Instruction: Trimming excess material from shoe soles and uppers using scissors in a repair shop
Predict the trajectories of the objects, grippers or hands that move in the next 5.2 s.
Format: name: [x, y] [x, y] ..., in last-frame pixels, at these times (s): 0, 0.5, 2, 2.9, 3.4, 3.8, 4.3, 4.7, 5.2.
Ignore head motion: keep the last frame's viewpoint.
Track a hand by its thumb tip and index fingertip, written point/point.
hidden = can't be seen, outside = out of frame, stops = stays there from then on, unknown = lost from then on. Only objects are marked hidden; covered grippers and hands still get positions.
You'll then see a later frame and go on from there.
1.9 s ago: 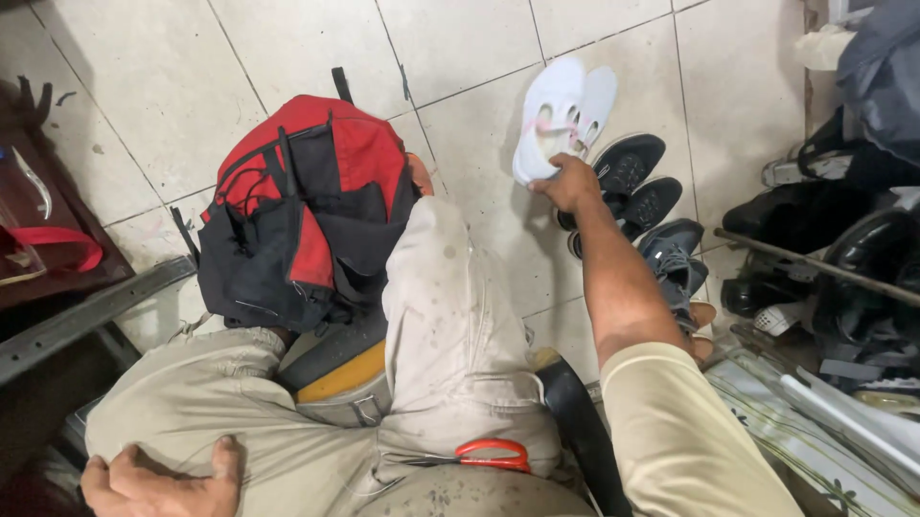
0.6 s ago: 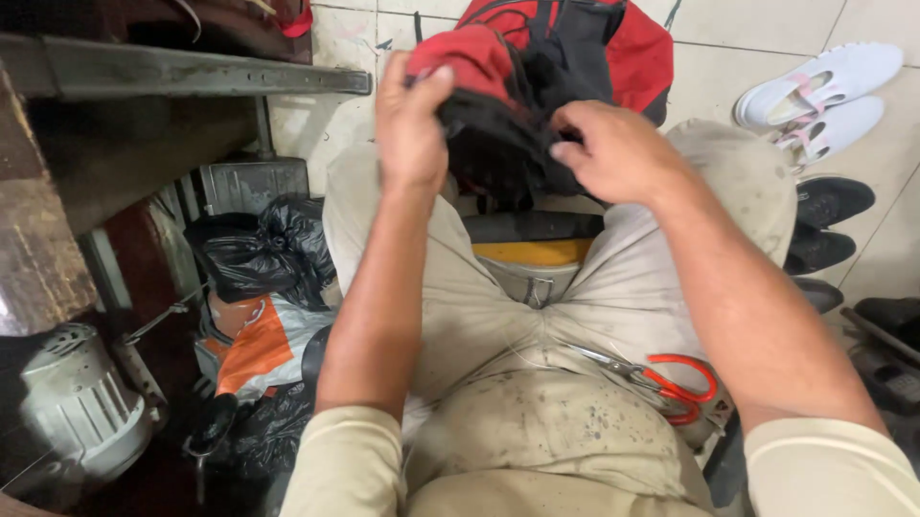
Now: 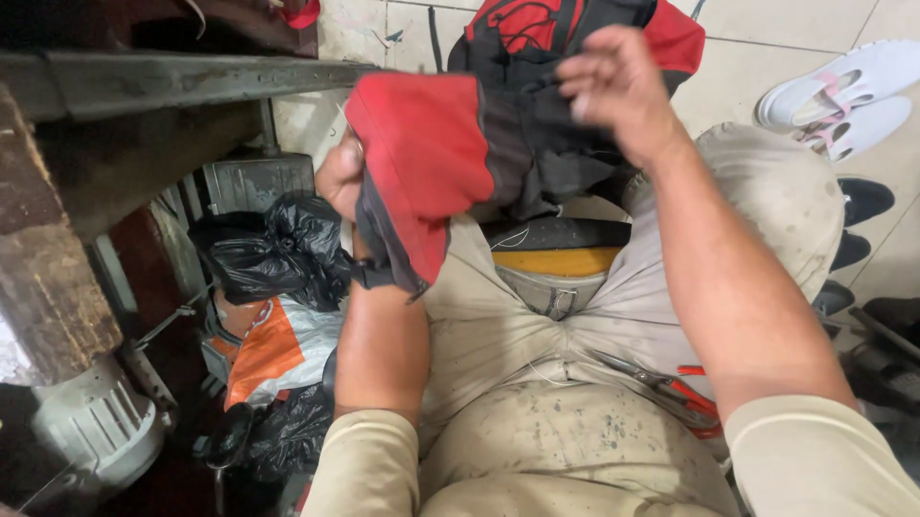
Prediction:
red and black backpack: [517, 122] [522, 94] [559, 83] [531, 28] [541, 25] [548, 19] [553, 6] [535, 53] [535, 53]
orange and blue sneaker: hidden hidden hidden hidden [510, 58] [545, 57] [639, 55] [752, 376] [607, 424]
left hand: [370, 163]/[388, 124] [348, 128]/[358, 35] [577, 153]/[511, 140] [434, 28]/[434, 39] [418, 54]/[435, 57] [414, 73]/[418, 54] [431, 36]/[431, 8] [489, 156]/[468, 109] [579, 508]/[516, 409]
right hand: [576, 109]/[592, 47] [685, 88]/[699, 64] [657, 323]/[640, 305] [572, 213]/[578, 215] [478, 76]/[479, 73] [477, 54]/[493, 40] [667, 135]/outside outside [702, 449]/[673, 424]

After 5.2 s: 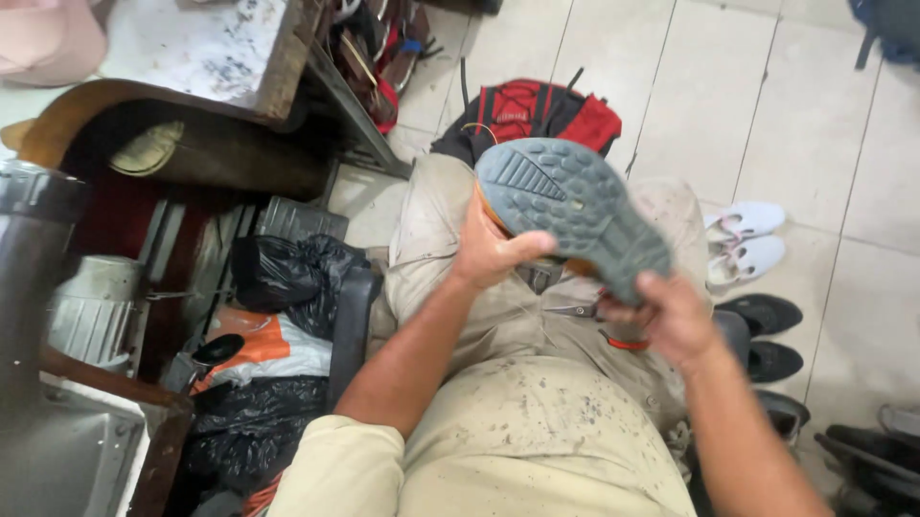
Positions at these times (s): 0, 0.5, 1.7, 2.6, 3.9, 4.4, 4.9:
orange and blue sneaker: [572, 215] [576, 251] [580, 241] [579, 239] [577, 241] [597, 238] [617, 302]
orange-handled scissors: [604, 323] [607, 320] [767, 321] [657, 326] [656, 310] [663, 327] [694, 351]
left hand: [553, 244]/[519, 163] [619, 305]/[648, 243] [621, 296]/[629, 227] [705, 251]/[672, 253] [686, 250]/[673, 256] [687, 297]/[675, 218] [601, 334]/[648, 303]
right hand: [640, 278]/[620, 268] [622, 340]/[626, 339] [728, 346]/[759, 304] [653, 340]/[676, 326] [651, 318]/[680, 305] [654, 329]/[677, 320] [664, 380]/[714, 334]

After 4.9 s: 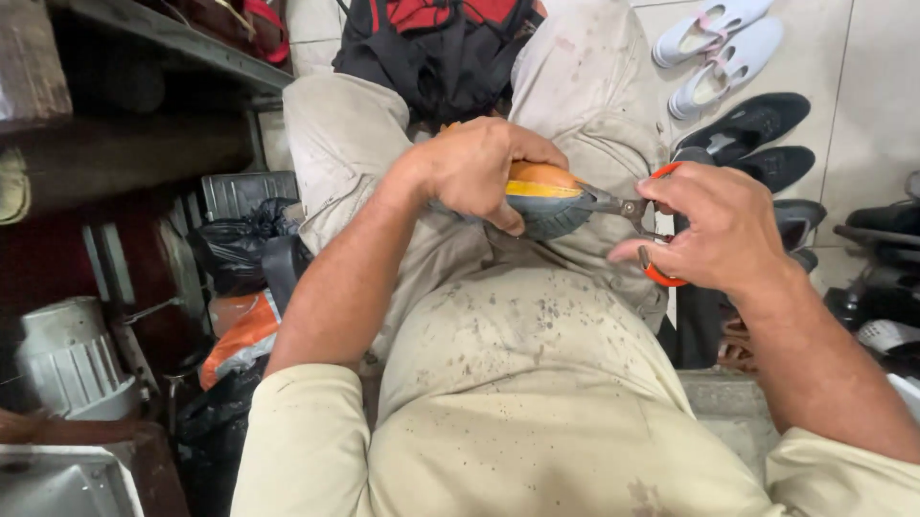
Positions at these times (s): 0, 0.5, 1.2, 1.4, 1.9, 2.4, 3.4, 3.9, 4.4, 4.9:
orange and blue sneaker: [517, 194] [522, 197] [447, 165] [436, 195] [415, 200] [416, 197] [435, 199] [368, 153] [438, 141] [462, 145]
orange-handled scissors: [637, 211] [640, 199] [521, 160] [503, 188] [517, 233] [491, 234] [549, 191] [494, 172] [594, 121] [585, 146]
left hand: [514, 234]/[561, 180] [516, 228]/[568, 182] [466, 222]/[415, 173] [462, 249]/[416, 200] [401, 239]/[403, 246] [409, 233]/[408, 239] [468, 284]/[454, 228] [412, 231]/[378, 183] [401, 122]/[414, 88] [472, 166]/[431, 126]
right hand: [602, 258]/[645, 190] [614, 218]/[651, 185] [475, 180]/[502, 129] [471, 209]/[490, 163] [502, 262]/[527, 214] [496, 258]/[514, 225] [507, 207]/[514, 193] [452, 206]/[466, 149] [548, 125]/[575, 107] [562, 171]/[586, 130]

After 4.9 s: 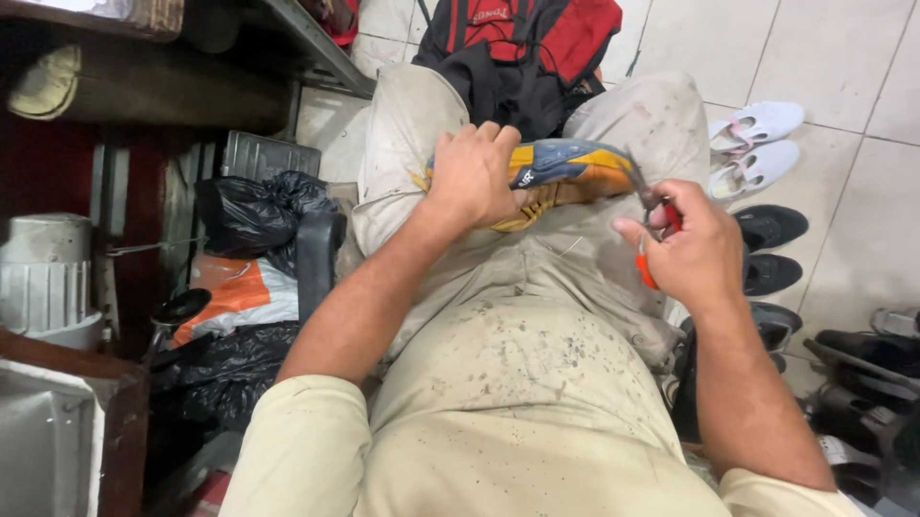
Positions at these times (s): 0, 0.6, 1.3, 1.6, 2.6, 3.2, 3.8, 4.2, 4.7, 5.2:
orange-handled scissors: [648, 208] [631, 212] [624, 187] [620, 182] [608, 181] [594, 182] [604, 177] [597, 186] [603, 190] [644, 184]
left hand: [536, 197]/[509, 150] [586, 156]/[597, 130] [586, 114]/[584, 122] [587, 117]/[588, 124] [530, 146]/[546, 139] [547, 148]/[550, 149] [536, 165]/[546, 136] [559, 157]/[552, 150] [556, 156]/[548, 151] [540, 159]/[549, 131]
right hand: [621, 224]/[654, 195] [618, 235]/[642, 208] [622, 205]/[639, 183] [621, 204]/[637, 186] [613, 198]/[635, 191] [589, 195]/[613, 187] [622, 175]/[637, 187] [586, 201]/[621, 186] [603, 214]/[625, 198] [619, 202]/[655, 181]

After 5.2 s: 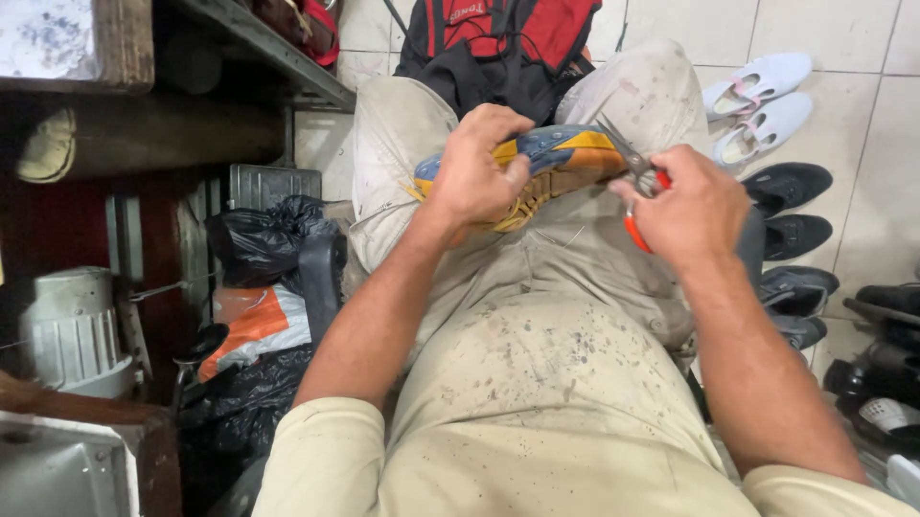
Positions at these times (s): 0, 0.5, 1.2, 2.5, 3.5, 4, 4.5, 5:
orange and blue sneaker: [529, 167] [520, 178] [511, 181] [504, 233] stops
orange-handled scissors: [638, 168] [599, 193] [552, 143] [586, 186] [562, 188] [565, 192] [560, 171] [543, 163]
left hand: [527, 157]/[532, 128] [510, 145]/[512, 152] [512, 147]/[513, 150] [475, 221]/[469, 176] [478, 215]/[484, 222] [481, 213]/[485, 218] [469, 182]/[471, 184] [462, 178]/[467, 181]
right hand: [615, 189]/[649, 164] [599, 212]/[621, 186] [604, 149]/[598, 144] [596, 205]/[589, 175] [594, 170]/[584, 178] [624, 163]/[599, 168] [586, 164]/[568, 161] [565, 140]/[552, 154]

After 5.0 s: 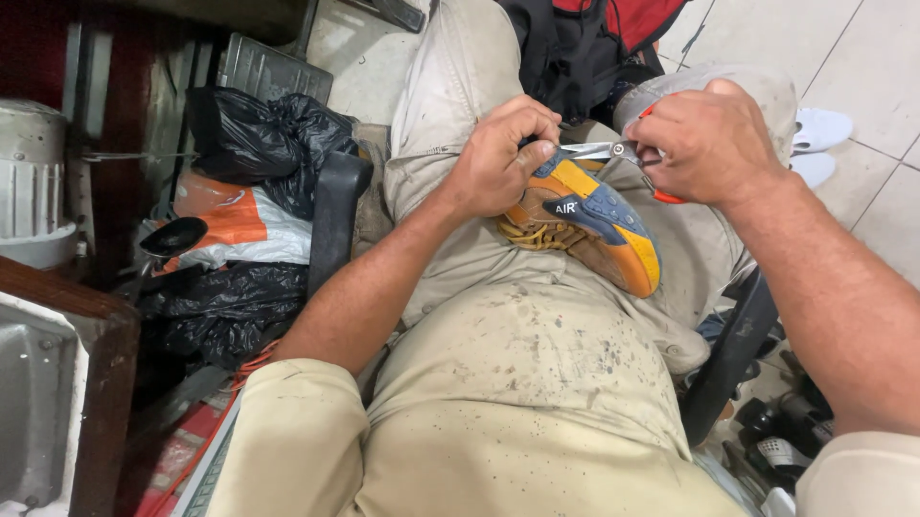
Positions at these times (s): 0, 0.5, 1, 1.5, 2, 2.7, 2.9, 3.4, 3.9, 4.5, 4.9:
orange-handled scissors: [621, 149] [616, 157] [612, 159] [686, 173] [651, 170] [604, 160] [599, 169] [604, 165] [604, 157] [626, 161] [583, 136]
left hand: [547, 141]/[551, 146] [550, 144]/[551, 149] [548, 141]/[550, 148] [529, 148]/[557, 134] [533, 170]/[544, 155] [528, 167]/[542, 154] [530, 168]/[545, 159] [525, 164]/[526, 178] [529, 166]/[535, 172] [504, 115]/[510, 119] [511, 110]/[513, 114]
right hand: [655, 133]/[636, 144] [654, 140]/[635, 149] [657, 140]/[640, 153] [645, 178]/[669, 151] [625, 199]/[658, 165] [632, 159]/[611, 149] [612, 165]/[600, 161] [618, 151]/[608, 153] [621, 132]/[614, 142] [625, 166]/[636, 154] [617, 141]/[619, 127]

